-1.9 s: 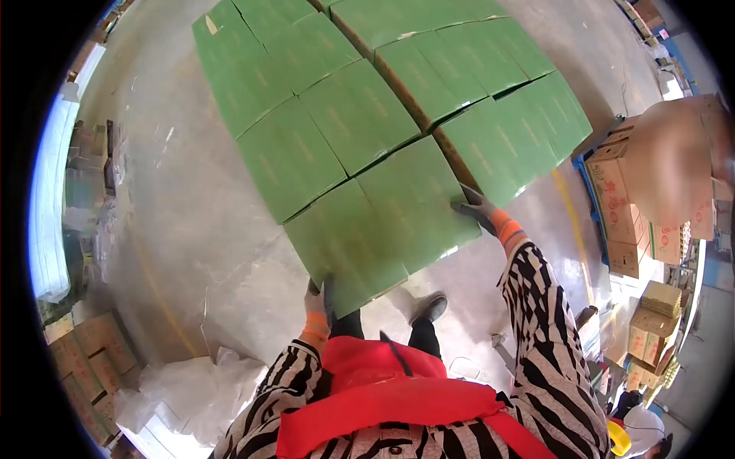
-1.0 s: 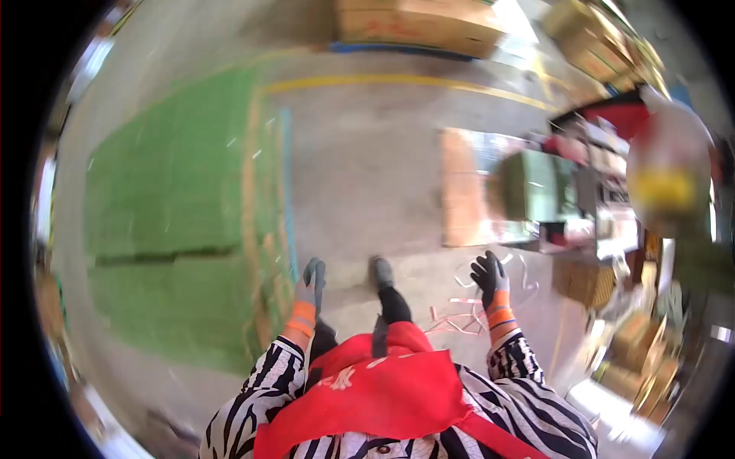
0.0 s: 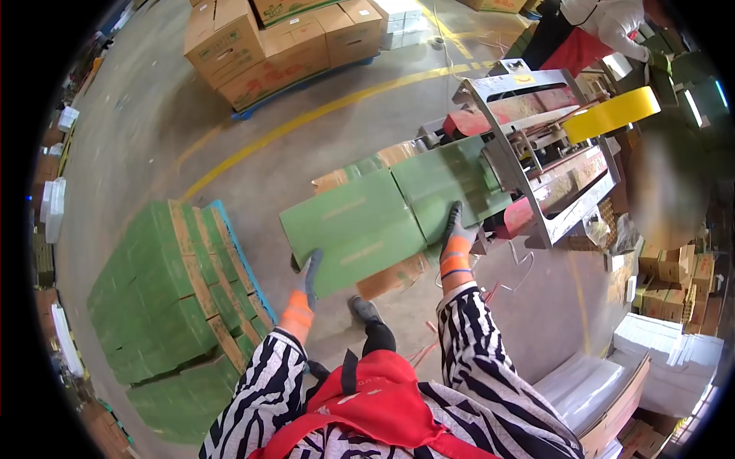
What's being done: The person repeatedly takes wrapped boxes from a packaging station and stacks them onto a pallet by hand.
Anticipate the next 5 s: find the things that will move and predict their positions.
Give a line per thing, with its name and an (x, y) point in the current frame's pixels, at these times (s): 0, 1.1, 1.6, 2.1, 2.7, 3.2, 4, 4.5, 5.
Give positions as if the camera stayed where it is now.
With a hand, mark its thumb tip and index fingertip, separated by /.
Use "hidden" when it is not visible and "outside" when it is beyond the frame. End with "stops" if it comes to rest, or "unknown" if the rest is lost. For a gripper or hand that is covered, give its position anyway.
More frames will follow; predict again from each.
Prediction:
green carton: (350, 229) (195, 426) outside (157, 451) (157, 444) outside stops
green carton: (448, 187) (219, 329) (158, 445) (130, 408) (133, 420) (142, 449) stops
green carton: hidden hidden hidden hidden hidden (186, 456) (205, 412) (189, 397) (182, 409)
green carton: hidden hidden hidden hidden hidden hidden (265, 372) (215, 396) (214, 398)
left hand: (314, 255)/(315, 249) (213, 428)/(210, 418) outside (164, 448)/(169, 447) (172, 448)/(174, 446) outside (205, 407)/(203, 395) (187, 401)/(189, 392) (180, 413)/(182, 407)
right hand: (455, 204)/(476, 212) (263, 305)/(262, 283) (148, 428)/(145, 419) (124, 394)/(123, 388) (136, 410)/(133, 403) (206, 441)/(200, 443) (329, 359)/(353, 353) (274, 394)/(293, 383) (269, 403)/(271, 388)

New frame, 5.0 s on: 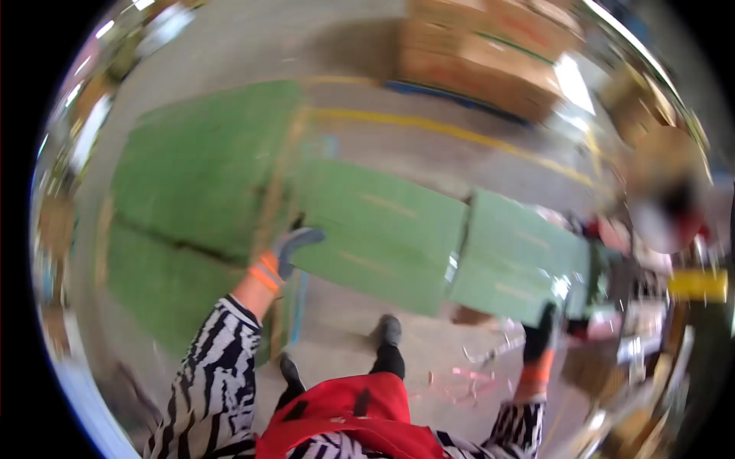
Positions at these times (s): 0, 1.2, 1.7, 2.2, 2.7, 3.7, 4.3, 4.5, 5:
green carton: (379, 235) (228, 204) (157, 214) stops
green carton: (523, 262) (255, 108) (181, 138) stops
green carton: hidden hidden (613, 225) (667, 236) (672, 249) (589, 263) (162, 274) (153, 276) (168, 237)
green carton: hidden hidden hidden (674, 256) (661, 259) (608, 262) (191, 219) (187, 165) (188, 154)
left hand: (313, 236)/(324, 231) (193, 253)/(195, 247) (202, 247)/(195, 239) (594, 224)/(576, 219) (631, 241)/(627, 238) (539, 306)/(524, 299) (186, 305)/(196, 293) (173, 314)/(178, 304) (166, 273)/(171, 269)
right hand: (551, 311)/(546, 298) (249, 115)/(265, 98) (298, 202)/(300, 167) (623, 252)/(641, 236) (657, 267)/(647, 275) (610, 293)/(602, 277) (228, 201)/(235, 194) (209, 171)/(216, 166) (197, 155)/(222, 142)

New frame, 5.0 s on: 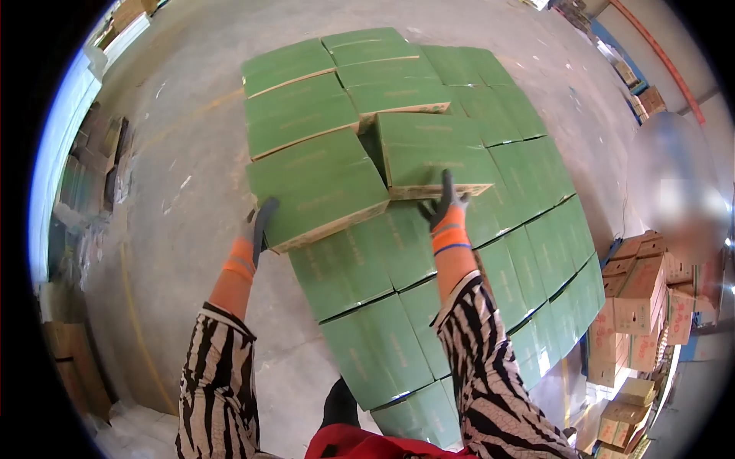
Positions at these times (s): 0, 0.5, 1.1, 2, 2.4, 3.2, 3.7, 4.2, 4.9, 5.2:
green carton: (318, 187) (330, 190) (379, 232) (482, 319) stops
green carton: (434, 155) (442, 156) (482, 193) (536, 255) stops
green carton: hidden hidden outside (564, 458) (558, 455) (439, 369) (410, 334) stops
green carton: hidden hidden outside outside outside (533, 333) (498, 276) stops
green carton: hidden hidden hidden outside outside outside outside (531, 456) (540, 431) (541, 424)
left hand: (265, 206)/(268, 201) (270, 213)/(270, 212) (563, 443)/(559, 438) (574, 450)/(570, 446) (570, 446)/(566, 442) (404, 392)/(409, 373) (385, 329)/(366, 309) (558, 448)/(555, 435) (575, 447)/(570, 443) (577, 439)/(571, 437)
right hand: (443, 173)/(459, 184) (461, 192)/(475, 179) outside outside outside (516, 351)/(505, 346) (521, 362)/(522, 349) outside/(571, 458) outside outside

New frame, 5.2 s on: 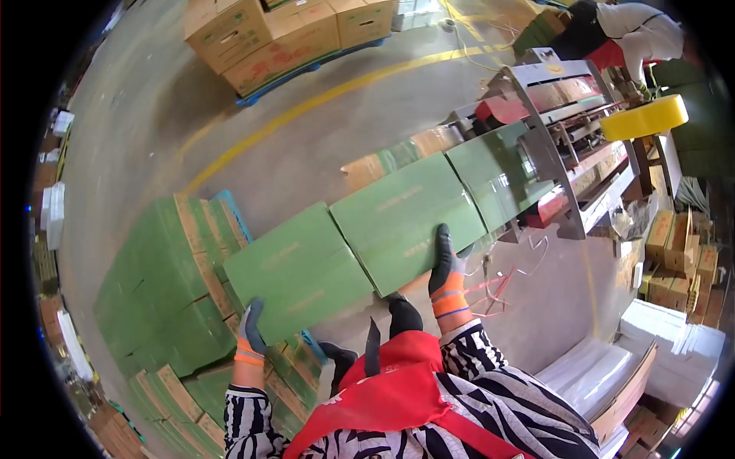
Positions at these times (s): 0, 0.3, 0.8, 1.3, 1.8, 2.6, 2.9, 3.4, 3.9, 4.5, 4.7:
green carton: (299, 273) (294, 312) (254, 437) (212, 451) hidden hidden (231, 419) stops
green carton: (408, 221) (371, 257) (198, 399) (185, 370) stops
green carton: (500, 174) (500, 174) (500, 174) (500, 174) (383, 269) (284, 341) (285, 368) (279, 406) (267, 413) (268, 402) (257, 402)
green carton: hidden hidden hidden hidden (515, 267) (401, 284) (266, 297) (224, 357) (220, 356) (215, 351) (207, 354)
left hand: (257, 301)/(267, 293) (234, 365)/(242, 356) outside outside (331, 347)/(340, 328) (236, 378)/(243, 369) (258, 409)/(259, 402) (276, 443)/(276, 437) (269, 445)/(270, 434) (274, 453)/(278, 445) (257, 453)/(255, 447)
right hand: (445, 229)/(465, 224) (408, 281)/(404, 262) (186, 411)/(185, 381) (220, 405)/(200, 389) (484, 335)/(520, 304) (470, 289)/(488, 270) (298, 270)/(302, 247) (211, 343)/(204, 324) (204, 347)/(199, 325) (223, 343)/(237, 332) (201, 382)/(199, 365)

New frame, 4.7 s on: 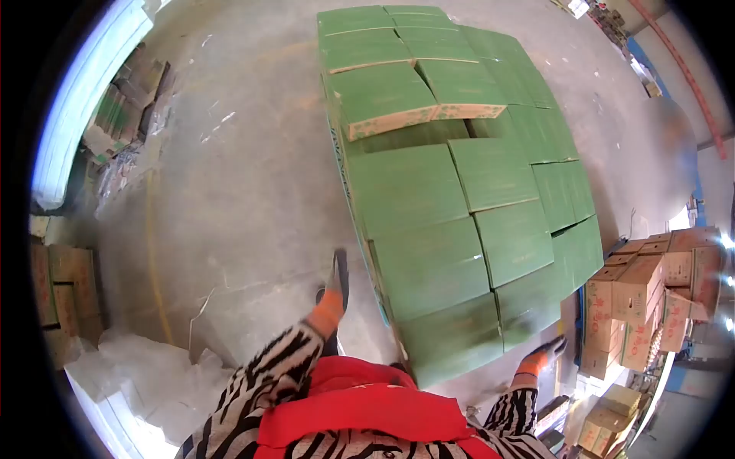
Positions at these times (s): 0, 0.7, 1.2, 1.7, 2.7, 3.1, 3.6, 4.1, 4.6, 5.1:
green carton: (462, 88) (458, 86) (455, 107) (456, 93) stops
left hand: (341, 263)/(343, 254) (338, 133)/(323, 132) (349, 97)/(340, 94) (328, 109)/(327, 109) (445, 392)/(449, 377) (475, 435)/(472, 423) (571, 406)/(566, 402) (594, 419)/(592, 416) (577, 440)/(571, 438) (556, 452)/(549, 448)
right hand: (562, 338)/(566, 337) (492, 99)/(508, 98) (489, 91)/(496, 92) (452, 101)/(465, 88) outside outside outside (493, 440)/(479, 441) (532, 404)/(523, 404) (552, 412)/(543, 407)

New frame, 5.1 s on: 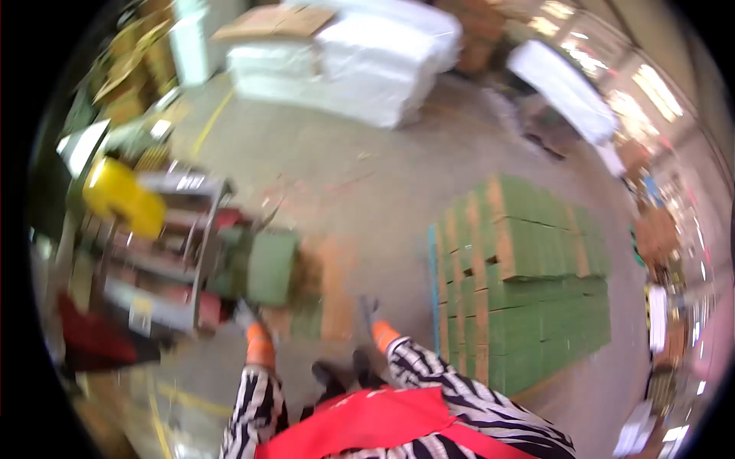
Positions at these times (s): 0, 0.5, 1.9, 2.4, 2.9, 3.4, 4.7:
green carton: (266, 266) (266, 266) (376, 287) (529, 383) (608, 372) (622, 332) hidden
green carton: hidden (222, 258) (301, 275) (480, 333) (604, 336) (617, 301) hidden
left hand: (238, 295)/(246, 294) (233, 298)/(235, 303) (320, 294)/(328, 287) (490, 373)/(482, 359) (600, 349)/(596, 347) (616, 307)/(610, 310) (275, 321)/(274, 316)
right hand: (360, 299)/(368, 294) (358, 287)/(371, 283) (427, 291)/(429, 277) (543, 399)/(547, 388) (609, 388)/(609, 385) (619, 347)/(618, 347) (376, 292)/(375, 281)

